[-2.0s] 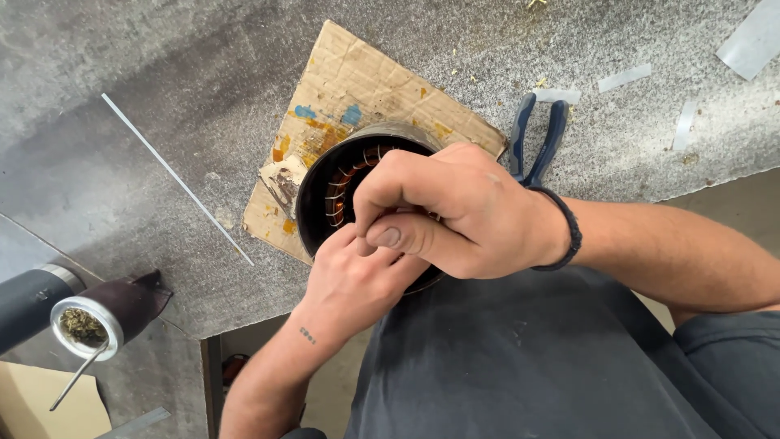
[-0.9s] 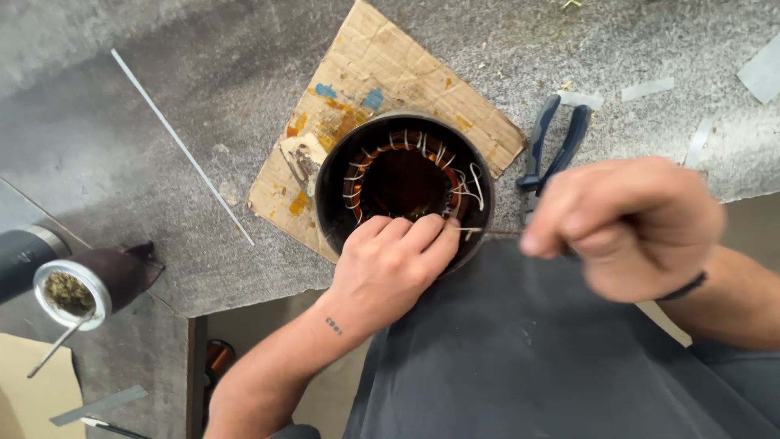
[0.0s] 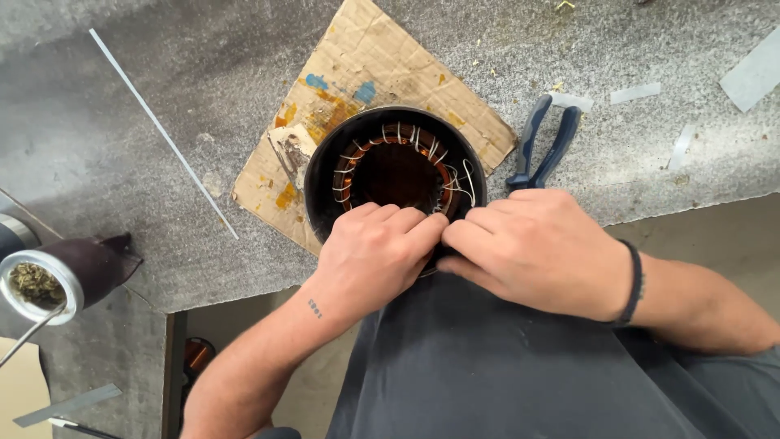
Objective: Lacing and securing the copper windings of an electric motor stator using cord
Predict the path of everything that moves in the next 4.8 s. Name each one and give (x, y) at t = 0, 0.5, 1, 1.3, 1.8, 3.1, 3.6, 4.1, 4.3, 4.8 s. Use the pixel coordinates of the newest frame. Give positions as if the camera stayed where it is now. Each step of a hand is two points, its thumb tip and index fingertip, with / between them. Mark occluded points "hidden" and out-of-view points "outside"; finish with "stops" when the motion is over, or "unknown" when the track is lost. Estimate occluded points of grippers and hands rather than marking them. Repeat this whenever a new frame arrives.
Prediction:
white lacing cord: (464, 189) (447, 240) (458, 246) (460, 241) (464, 239) (440, 211) (440, 197) (440, 220) (438, 207) (441, 189)
left hand: (436, 231)/(431, 231) (436, 235)/(424, 231) (433, 232)/(421, 235) (439, 193)/(419, 203) (446, 179)/(431, 193) (423, 182)/(440, 148) (411, 195)/(409, 186) (428, 206)/(417, 210) (425, 203)/(419, 206) (440, 222)/(424, 205)
right hand: (440, 263)/(477, 248) (449, 247)/(479, 249) (475, 265)/(491, 258) (492, 264)/(497, 247) (497, 247)/(499, 238) (480, 250)/(481, 219) (432, 266)/(453, 213) (435, 202)/(431, 178) (432, 204)/(446, 201) (423, 198)/(475, 211)

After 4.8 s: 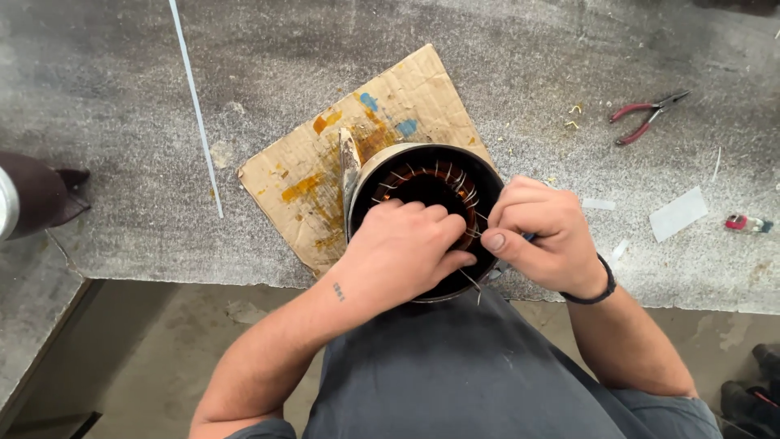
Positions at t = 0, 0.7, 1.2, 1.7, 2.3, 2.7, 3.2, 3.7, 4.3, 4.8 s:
white lacing cord: (480, 228) (474, 276) (477, 276) (479, 234) (477, 229) (488, 228) (496, 227) (488, 236) (479, 222) (490, 239)
left hand: (462, 257)/(451, 238) (462, 247)/(450, 243) (454, 244)/(451, 243) (469, 241)/(453, 245) (467, 241)/(457, 228) (470, 243)/(457, 227) (473, 243)/(460, 231) (468, 244)/(456, 250) (458, 246)/(450, 257) (462, 243)/(459, 250)
right hand: (480, 230)/(508, 254) (455, 241)/(485, 241) (459, 244)/(505, 262) (478, 257)/(520, 268) (477, 315)/(527, 282) (516, 246)/(541, 267) (558, 230)/(557, 245) (535, 293)/(519, 279) (478, 301)/(491, 287) (620, 281)/(518, 287)

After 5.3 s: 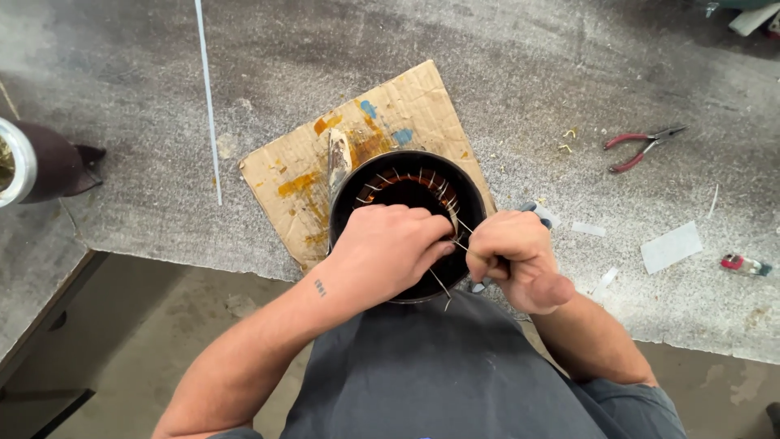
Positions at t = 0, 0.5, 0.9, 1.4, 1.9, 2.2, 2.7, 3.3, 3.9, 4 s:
motor stator with copper windings in dark housing: (408, 227) (406, 225) (411, 224) (392, 219) (377, 218) (375, 215) (372, 219) (368, 212) (376, 220) (378, 219)
stained cardboard sheet: (372, 178) (372, 178) (372, 178) (368, 171) (380, 159) stops
white lacing cord: (463, 238) (465, 231) (463, 234) (431, 260) (402, 276) (396, 261) (415, 254) (410, 268) stops
left hand: (446, 248)/(438, 245) (473, 258)/(454, 266) (465, 297)/(458, 237) (405, 303)/(392, 260) (390, 310)/(371, 296) (387, 276)/(361, 277) (404, 258)/(379, 272) (398, 252)/(371, 268) stops
right hand: (582, 302)/(478, 285) (514, 293)/(477, 292) (527, 305)/(479, 283) (489, 368)/(435, 316) (405, 398)/(387, 339) (393, 302)/(394, 272) (385, 237)/(342, 161) (377, 193)/(337, 158) (378, 204)/(335, 175) (380, 202)/(335, 176)

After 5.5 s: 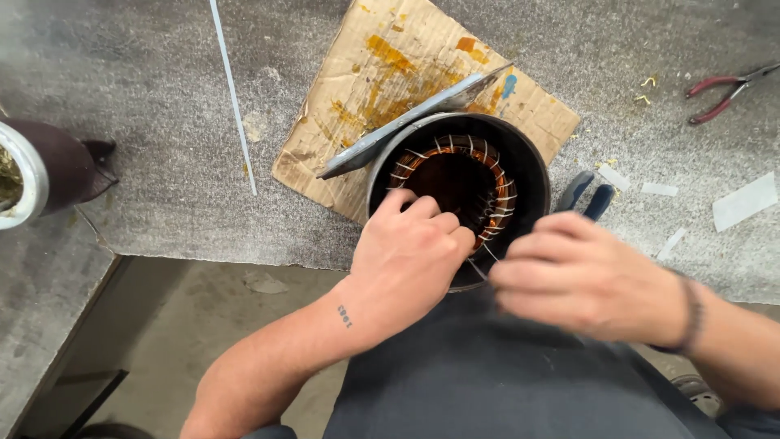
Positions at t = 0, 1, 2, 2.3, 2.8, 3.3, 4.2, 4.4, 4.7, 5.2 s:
stained cardboard sheet: (420, 116) (420, 116) (428, 131) (422, 127) stops
white lacing cord: (484, 259) (482, 264) (482, 256) (468, 228) (478, 258) (477, 246) (478, 243) (478, 242) (481, 224) (469, 244)
left hand: (452, 238)/(446, 257) (450, 243)/(444, 259) (480, 244)/(446, 259) (457, 254)/(446, 254) (474, 248)/(445, 259) (477, 246)/(449, 257) (478, 248)/(449, 255) (489, 247)/(458, 248) (475, 253)/(456, 252) (480, 247)/(455, 252)
right hand: (516, 304)/(510, 295) (491, 258)/(498, 238) (493, 243)/(514, 247) (493, 239)/(497, 246) (485, 279)/(510, 261) (501, 255)/(510, 263) (507, 259)/(513, 277) (517, 235)/(512, 256) (504, 230)/(507, 239) (497, 233)/(502, 249)

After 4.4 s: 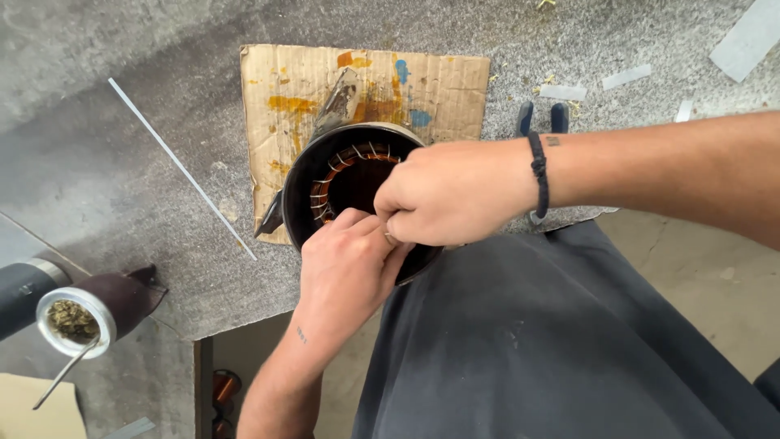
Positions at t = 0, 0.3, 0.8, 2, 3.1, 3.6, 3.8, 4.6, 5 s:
white lacing cord: (390, 237) (395, 217) (402, 236) (403, 226) (414, 241) (404, 246) (401, 248) (419, 222) (435, 223)
left hand: (413, 234)/(391, 245) (406, 243)/(391, 249) (409, 236)/(392, 249) (403, 238)/(390, 251) (403, 227)/(393, 248) (393, 233)/(396, 247) (404, 226)/(395, 245) (418, 223)/(392, 245) (407, 238)/(403, 252)
right hand: (402, 220)/(419, 238) (407, 216)/(425, 220) (428, 215)/(438, 227) (429, 224)/(441, 209) (407, 214)/(414, 227) (396, 256)/(425, 252) (395, 247)/(411, 263) (426, 220)/(431, 234) (406, 263)/(440, 238)

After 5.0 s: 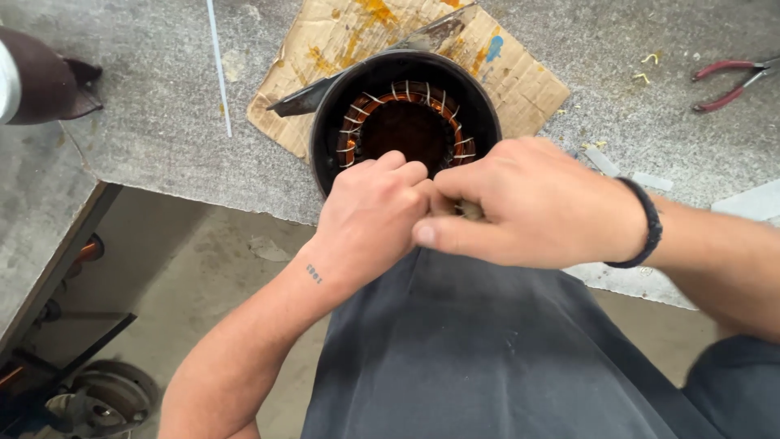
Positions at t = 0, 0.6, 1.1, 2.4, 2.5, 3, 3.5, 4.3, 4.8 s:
motor stator with copper windings in dark housing: (406, 146) (409, 145) (405, 148) (414, 144) (416, 146) (425, 145) (420, 147) stops
white lacing cord: (463, 210) (451, 193) (440, 177) (449, 206) (449, 207) (460, 208) (464, 209) (461, 211) (476, 212)
left hand: (418, 208)/(409, 219) (430, 199)/(408, 217) (430, 219)/(404, 225) (424, 197)/(407, 213) (422, 197)/(411, 214) (437, 200)/(437, 203) (437, 197)/(438, 192) (424, 206)/(421, 209) (444, 261)/(416, 231)
right hand: (424, 231)/(468, 226) (441, 223)/(434, 228) (436, 235)/(458, 238) (465, 252)/(499, 255) (460, 251)/(498, 253) (456, 248)/(497, 251) (464, 250)/(510, 261) (470, 264)/(516, 273) (483, 193)/(489, 170)

